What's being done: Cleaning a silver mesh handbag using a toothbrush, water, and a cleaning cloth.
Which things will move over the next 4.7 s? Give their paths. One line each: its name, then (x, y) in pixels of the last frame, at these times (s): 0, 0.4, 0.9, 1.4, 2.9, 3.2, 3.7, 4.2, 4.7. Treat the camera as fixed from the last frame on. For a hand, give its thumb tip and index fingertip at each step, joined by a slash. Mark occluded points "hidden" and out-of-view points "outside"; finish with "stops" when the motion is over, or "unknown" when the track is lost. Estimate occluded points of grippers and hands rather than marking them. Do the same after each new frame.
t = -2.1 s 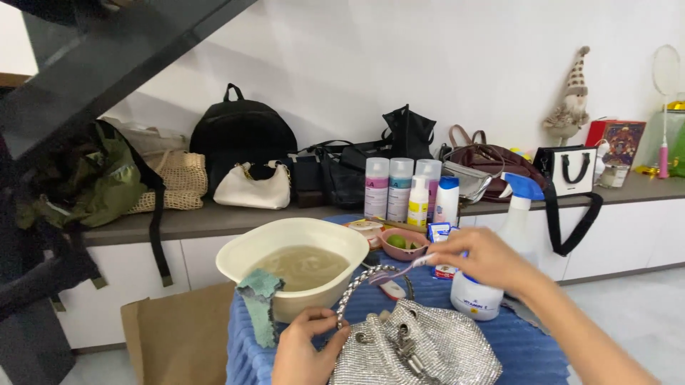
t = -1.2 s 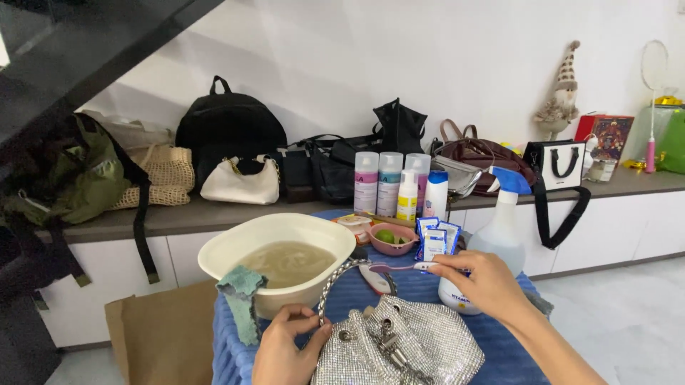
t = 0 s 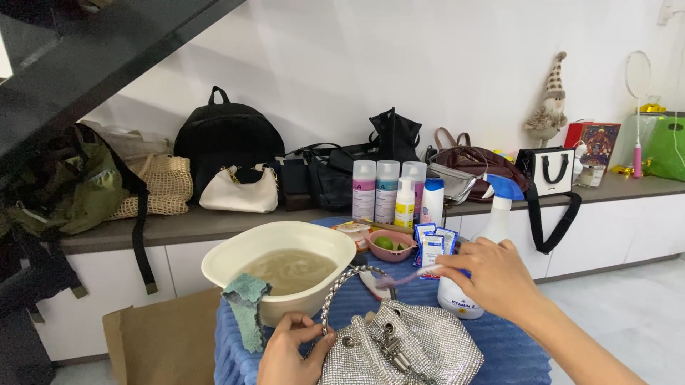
silver mesh handbag: (400, 346) (398, 346) (403, 346) (400, 349) (394, 355) (395, 355) (391, 356) (385, 366) (397, 357)
purple and white toothbrush: (428, 271) (425, 264) (455, 277) (455, 298) (450, 373) (459, 371) (416, 372) (386, 363) (514, 309)
left hand: (329, 341)/(328, 336) (328, 344)/(328, 339) (330, 352)/(335, 340) (335, 348)/(334, 348) (330, 356)/(338, 349) (328, 359)/(337, 348) (326, 365)/(316, 310) (326, 366)/(315, 312) (326, 364)/(325, 330)
right hand: (437, 281)/(443, 278) (443, 266)/(445, 260) (474, 278)/(468, 278) (477, 298)/(468, 293) (477, 366)/(454, 364) (486, 369)/(460, 363) (435, 365)/(417, 363) (403, 356)/(392, 356) (525, 316)/(508, 305)

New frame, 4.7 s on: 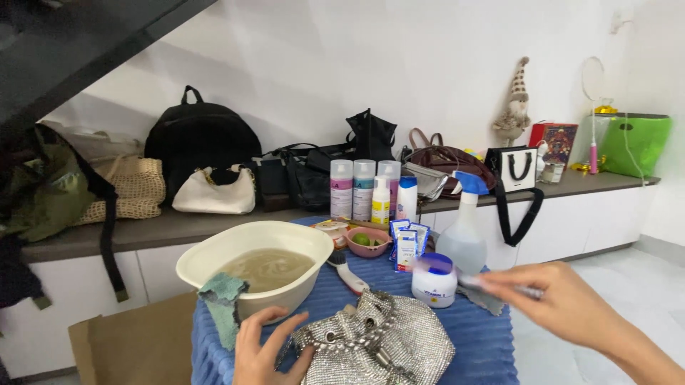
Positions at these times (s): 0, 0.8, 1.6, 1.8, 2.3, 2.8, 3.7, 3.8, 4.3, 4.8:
silver mesh handbag: (377, 342) (375, 330) (380, 327) (377, 328) (381, 331) (384, 333) (380, 340) (379, 338) (376, 353) (375, 349)
purple and white toothbrush: (477, 281) (455, 264) (462, 283) stops
gray and pink cleaning cloth: (484, 298) hidden (482, 234) (401, 244) (371, 280) (359, 271) (356, 266) (361, 269) (353, 275) (345, 280)
left hand: (308, 355)/(307, 321) (304, 335)/(295, 333) (308, 334)/(299, 330) (309, 335)/(299, 330) (309, 338)/(298, 334) (313, 341)/(305, 340) stops
right hand: (493, 295)/(478, 286) (457, 272)/(446, 255) (486, 239)/(483, 235) (408, 249)/(403, 245) (389, 293)/(360, 277) (361, 273)/(364, 278) (354, 236)/(342, 263) (357, 240)/(344, 253) (294, 283)/(300, 283) (351, 252)/(352, 278)

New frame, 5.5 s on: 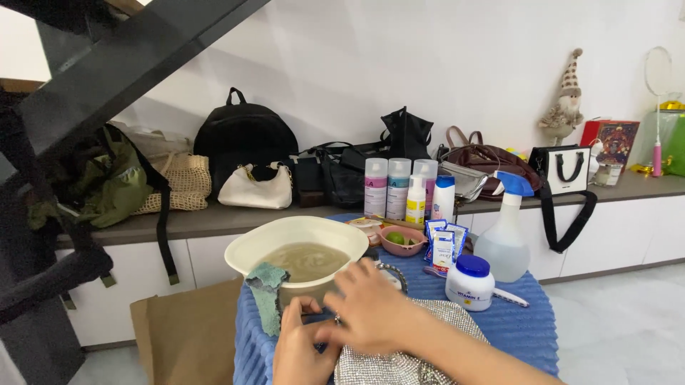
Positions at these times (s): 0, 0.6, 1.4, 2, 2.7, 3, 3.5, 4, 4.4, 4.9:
silver mesh handbag: (407, 358) (414, 344) (420, 346) (427, 348) (428, 354) (426, 354) (433, 348) (399, 345) (425, 351) (431, 361)
gray and pink cleaning cloth: (366, 290) (354, 301) (361, 316) (361, 321) (364, 313) (364, 311) (420, 273) (420, 278) (420, 281) (378, 296)
left hand: (340, 337)/(335, 332) (364, 320)/(347, 289) (355, 321)/(350, 322) (355, 324)/(359, 323) (357, 309)/(355, 325) (363, 307)/(359, 315) (406, 274)/(399, 271) (428, 288)/(414, 280) (412, 273)/(400, 271) (385, 296)/(370, 285)
right hand: (319, 330)/(339, 303) (368, 263)/(357, 249) (390, 268)/(382, 267) (396, 273)/(392, 276) (398, 269)/(392, 272) (402, 271)/(394, 266) (454, 240)/(401, 261) (453, 249)/(428, 247) (433, 253)/(414, 256) (446, 251)/(421, 252)

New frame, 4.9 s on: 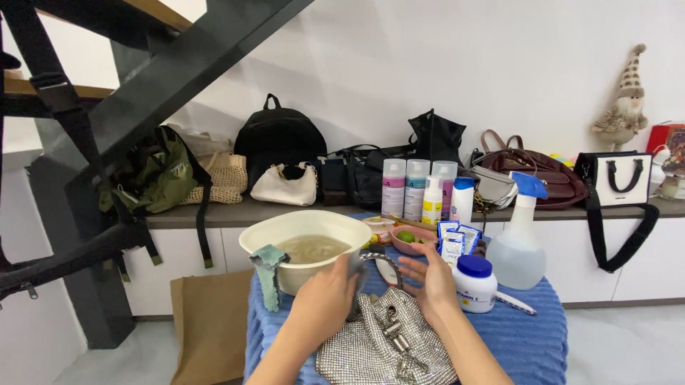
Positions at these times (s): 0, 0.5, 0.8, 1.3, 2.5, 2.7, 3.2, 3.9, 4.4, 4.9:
silver mesh handbag: (387, 340) (399, 341) (399, 342) (390, 339) (381, 342) (382, 346) (377, 340) (371, 310) stops
gray and pink cleaning cloth: (354, 278) hidden hidden hidden (342, 286) (335, 304) (317, 318) (281, 299) (288, 265) (310, 232)
left hand: (359, 278)/(349, 268) (411, 280)/(409, 275) (417, 278)/(415, 277) (401, 283)/(400, 289) (338, 288)/(341, 271) (317, 314)/(318, 299) (312, 330)/(309, 324) (269, 272)/(304, 273) (260, 275)/(283, 255) (290, 230)/(287, 215)
right hand: (431, 243)/(408, 243) (436, 245)/(426, 240) (435, 245)/(423, 242) (435, 245)/(419, 240) (384, 251)/(374, 268) (382, 255)/(375, 264) (374, 265)/(372, 258) (376, 244)/(372, 253) (311, 247)/(309, 256) (329, 225)/(325, 217)

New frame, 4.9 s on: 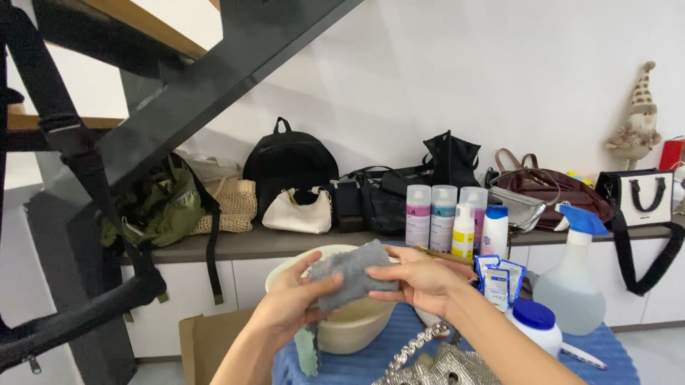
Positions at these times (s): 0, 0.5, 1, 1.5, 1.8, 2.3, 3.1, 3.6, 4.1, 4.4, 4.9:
gray and pink cleaning cloth: (351, 276) (355, 272) (365, 260) (373, 239) (372, 263) (367, 274) (353, 252) (356, 255) (367, 243) (392, 261) (460, 291)
left hand: (331, 276)/(319, 254) (319, 271)/(328, 273) (344, 254)/(347, 246) (342, 266)/(356, 235) (349, 268)/(377, 238) (358, 280)/(352, 278) (349, 240)/(352, 259) (352, 245)/(355, 264) (353, 255)/(364, 238) (388, 268)/(381, 263) (460, 306)/(445, 270)
right hand: (374, 268)/(364, 256) (392, 228)/(379, 262) (365, 263)/(356, 266) (373, 237)/(363, 242) (369, 283)/(366, 284) (368, 288)/(383, 298) (367, 258)/(367, 251) (371, 253)/(371, 251) (381, 248)/(368, 254) (400, 257)/(385, 244) (446, 252)/(444, 264)

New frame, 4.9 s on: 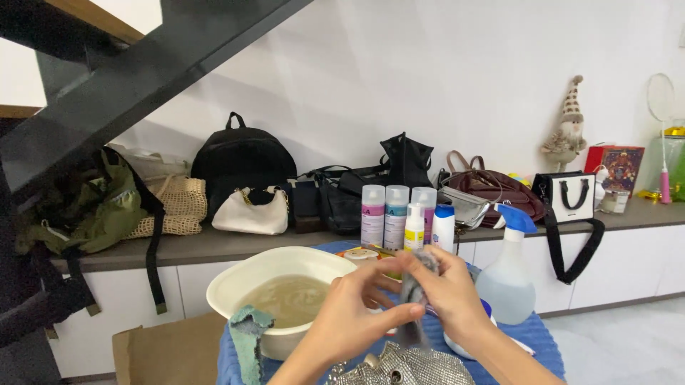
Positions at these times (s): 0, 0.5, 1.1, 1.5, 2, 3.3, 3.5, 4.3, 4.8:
silver mesh handbag: (407, 369) (407, 369) outside outside outside outside outside outside outside
gray and pink cleaning cloth: (415, 295) (409, 334) (463, 383) (452, 369) (478, 343) (457, 371) (433, 363) (444, 367) (443, 365)
left hand: (415, 312)/(402, 275) (402, 296)/(404, 292) outside/(404, 368) outside (403, 368)/(388, 346) (385, 367)/(375, 368) (386, 358)/(374, 364) (386, 353)/(370, 362) (383, 351)/(377, 357)
right hand: (403, 257)/(402, 269) (427, 298)/(407, 300) outside outside/(426, 376) (497, 336)/(490, 339) outside/(426, 384) outside/(405, 354) outside/(411, 355) outside/(401, 364)

